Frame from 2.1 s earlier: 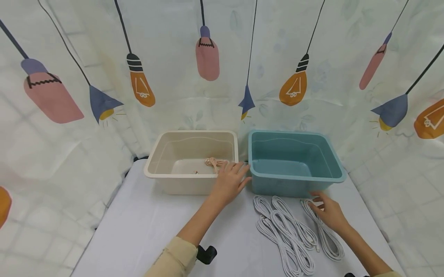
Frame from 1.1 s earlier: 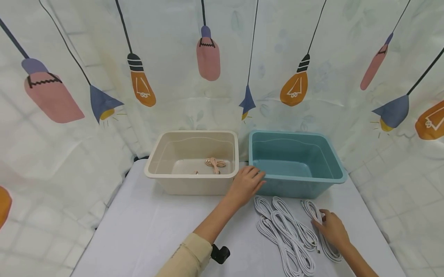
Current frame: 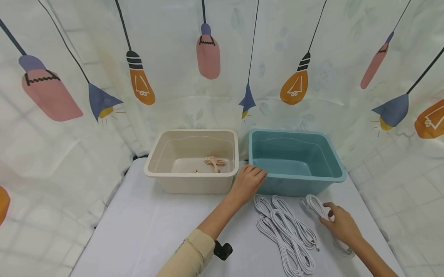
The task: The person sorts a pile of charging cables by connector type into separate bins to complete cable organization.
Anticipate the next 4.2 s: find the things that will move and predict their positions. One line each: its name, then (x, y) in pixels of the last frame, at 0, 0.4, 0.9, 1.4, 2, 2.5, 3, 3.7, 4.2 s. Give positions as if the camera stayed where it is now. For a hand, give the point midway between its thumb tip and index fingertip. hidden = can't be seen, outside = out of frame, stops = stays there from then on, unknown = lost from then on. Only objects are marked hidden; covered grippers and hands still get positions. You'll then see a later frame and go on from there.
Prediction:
coiled white charging cable: (330, 224) (334, 223) (338, 216) (341, 198) (336, 173) (324, 157) (316, 147) (308, 153) (280, 170)
right hand: (318, 214) (321, 213) (325, 206) (326, 189) (321, 164) (310, 149) (302, 139) (299, 136) (299, 144)

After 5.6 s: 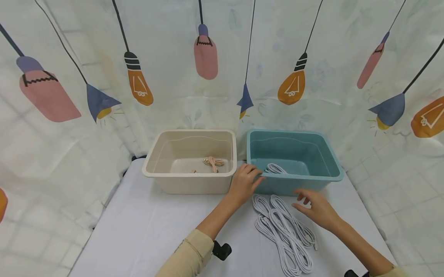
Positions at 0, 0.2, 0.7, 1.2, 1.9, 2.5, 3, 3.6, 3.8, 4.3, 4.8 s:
coiled white charging cable: (294, 222) (294, 222) (294, 222) (293, 220) (297, 215) (302, 213) (308, 207) (317, 186) (318, 179) (317, 162) (315, 151)
right hand: (288, 202) (286, 206) (283, 214) (282, 216) (287, 211) (289, 209) (295, 202) (305, 180) (305, 174) (305, 156) (304, 145)

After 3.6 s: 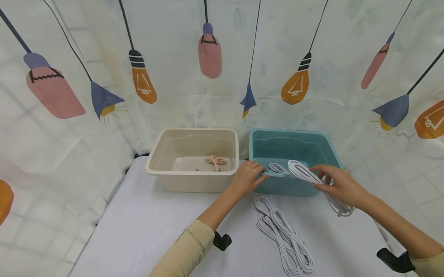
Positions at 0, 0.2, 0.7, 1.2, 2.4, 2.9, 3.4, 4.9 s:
coiled white charging cable: (320, 185) (321, 179) (320, 162) (319, 151) (312, 145) (294, 166) stops
right hand: (307, 180) (307, 174) (308, 156) (307, 145) (304, 137) (304, 137) (303, 148) (287, 193)

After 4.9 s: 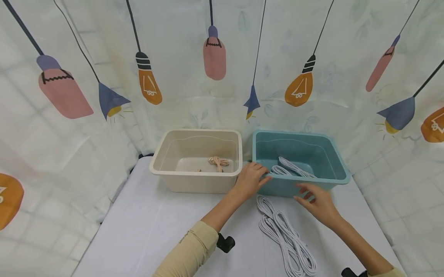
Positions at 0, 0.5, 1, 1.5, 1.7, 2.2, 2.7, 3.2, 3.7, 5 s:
coiled white charging cable: (295, 242) (295, 242) (295, 242) (296, 241) (298, 238) (301, 232) (307, 226) (313, 219) (322, 208) (330, 166)
right hand: (291, 195) (283, 212) (276, 225) (276, 225) (278, 222) (282, 217) (286, 213) (291, 206) (299, 195) (308, 153)

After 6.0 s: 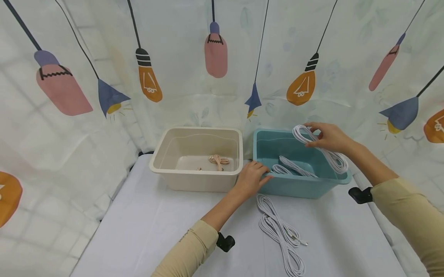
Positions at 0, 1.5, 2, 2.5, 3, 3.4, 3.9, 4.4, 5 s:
coiled white charging cable: (321, 148) (282, 169) stops
right hand: (300, 136) (296, 136) (298, 153) (293, 175) (284, 191) (279, 203) (272, 213) stops

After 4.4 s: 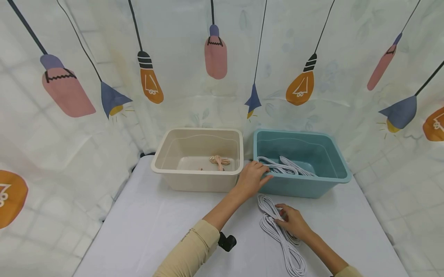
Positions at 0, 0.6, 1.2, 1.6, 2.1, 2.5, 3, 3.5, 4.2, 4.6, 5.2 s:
coiled white charging cable: (279, 219) (280, 218) (289, 215) (294, 215) (301, 210) (308, 205) (313, 190) (314, 171) (317, 154) (318, 149) (296, 166)
right hand: (270, 216) (272, 215) (279, 214) (282, 215) (291, 210) (298, 203) (303, 188) (304, 168) (308, 151) (309, 144) (313, 143)

